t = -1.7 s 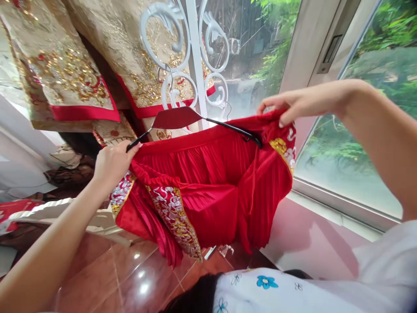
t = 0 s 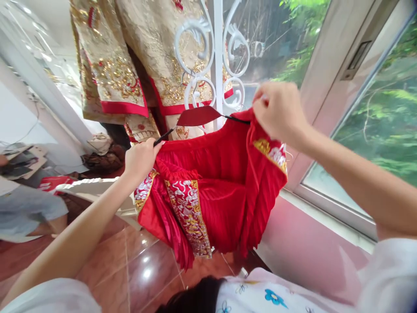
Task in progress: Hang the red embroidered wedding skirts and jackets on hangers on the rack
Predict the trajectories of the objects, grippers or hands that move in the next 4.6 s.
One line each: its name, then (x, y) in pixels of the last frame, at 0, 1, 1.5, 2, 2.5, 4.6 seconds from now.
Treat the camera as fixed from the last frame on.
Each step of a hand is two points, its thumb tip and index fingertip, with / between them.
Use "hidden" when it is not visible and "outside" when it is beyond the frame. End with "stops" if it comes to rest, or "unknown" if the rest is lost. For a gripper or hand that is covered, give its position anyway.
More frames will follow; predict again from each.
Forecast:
red embroidered pleated skirt: (212, 190) (202, 198) (208, 197) (207, 189) (196, 192) (195, 205)
right hand: (251, 115)/(246, 119) (197, 115)/(210, 121) (199, 117)/(210, 123) (228, 123)/(226, 127) (226, 125)/(230, 131) (199, 118)/(216, 128)

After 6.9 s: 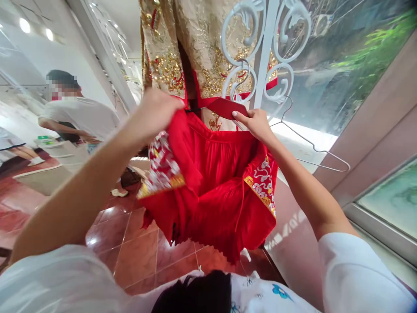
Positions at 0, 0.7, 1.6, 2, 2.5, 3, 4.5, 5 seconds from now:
red embroidered pleated skirt: (214, 187) (237, 180) (231, 183) (222, 181) (225, 184) (225, 182) (227, 181) (232, 177)
red and black hanger: (227, 109) (238, 109) (239, 110) (239, 110) (239, 111) hidden (238, 109) (239, 109)
left hand: (184, 104)/(176, 114) (202, 125)/(194, 129) (185, 155)/(184, 155) (167, 116)/(156, 127) (208, 130)/(203, 129) unknown
right hand: (233, 112)/(252, 119) (275, 118)/(280, 124) (285, 126)/(276, 124) (287, 127)/(280, 123) (300, 125)/(293, 115) (307, 137)/(307, 146) (271, 127)/(264, 115) (292, 123)/(286, 117)

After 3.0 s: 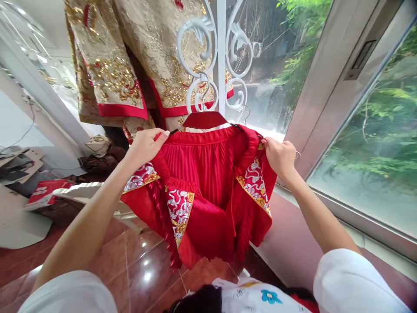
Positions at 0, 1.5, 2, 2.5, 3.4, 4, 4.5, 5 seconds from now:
red embroidered pleated skirt: (203, 193) (206, 192) (210, 187) (205, 183) (198, 185) (204, 184) (204, 186) (196, 181)
right hand: (266, 140)/(267, 147) (237, 135)/(229, 124) (253, 129)/(247, 124) (235, 151)/(247, 129) (226, 176)/(230, 176) (242, 188)/(245, 180) (239, 169)/(242, 156) (239, 190)/(245, 172)

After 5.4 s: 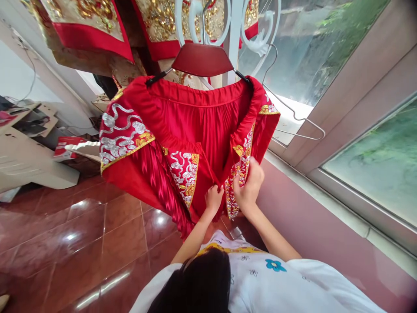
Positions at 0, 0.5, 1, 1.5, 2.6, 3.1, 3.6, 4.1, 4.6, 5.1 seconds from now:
red embroidered pleated skirt: (194, 150) (192, 149) (192, 154) (195, 154) (195, 149) (196, 151) (197, 153) (200, 155) (206, 156) (210, 157)
left hand: (221, 187)/(220, 190) (218, 193)/(220, 192) (218, 189)/(218, 193) (219, 182)/(216, 188) (225, 172)/(226, 179) (218, 164)/(219, 159) (212, 163)/(204, 157) (213, 166)/(209, 164) (212, 169)/(210, 170) (217, 170)/(216, 171)
right hand: (237, 176)/(243, 161) (219, 189)/(222, 193) (217, 168)/(218, 173) (219, 146)/(219, 157) (215, 160)/(215, 164) (218, 163)/(225, 170) (219, 169)/(225, 174) (214, 172)/(223, 171) (220, 165)/(230, 167) (219, 165)/(229, 163)

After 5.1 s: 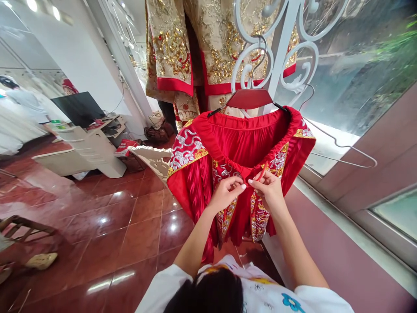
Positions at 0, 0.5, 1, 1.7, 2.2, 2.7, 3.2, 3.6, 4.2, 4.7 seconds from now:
red embroidered pleated skirt: (240, 172) (233, 172) (230, 172) (231, 179) (235, 183) (234, 180) (238, 179) (235, 183) (234, 181) (235, 179)
left hand: (245, 185)/(243, 185) (226, 195)/(231, 200) (179, 214)/(190, 202) (251, 168)/(241, 177) (209, 145)/(208, 151) (253, 150)/(247, 149) (243, 135)/(227, 143) (222, 143)/(226, 145) (257, 131)/(252, 134) (243, 141)/(244, 141)
right hand: (247, 180)/(256, 181) (252, 181)/(261, 183) (257, 179)/(261, 180) (269, 169)/(271, 175) (275, 146)/(274, 150) (266, 142)/(265, 150) (277, 136)/(276, 148) (269, 151)/(265, 155) (256, 133)/(251, 139) (261, 139)/(261, 142)

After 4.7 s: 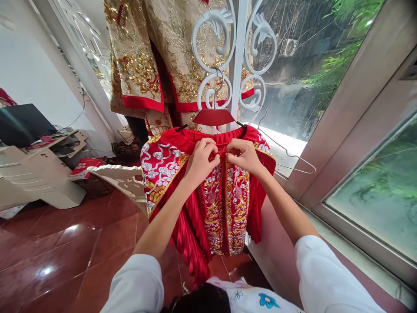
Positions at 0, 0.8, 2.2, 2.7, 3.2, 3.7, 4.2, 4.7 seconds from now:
red embroidered pleated skirt: (210, 193) (208, 192) (222, 193) (211, 190) (216, 190) (215, 182) hidden hidden
left hand: (214, 156)/(215, 156) (213, 150)/(214, 149) (177, 140)/(177, 143) (179, 130)/(168, 140) unknown
right hand: (230, 153)/(230, 155) (240, 146)/(243, 141) (265, 132)/(259, 129) (259, 130)/(255, 127) (269, 126)/(271, 140) (274, 144)/(275, 131) outside unknown

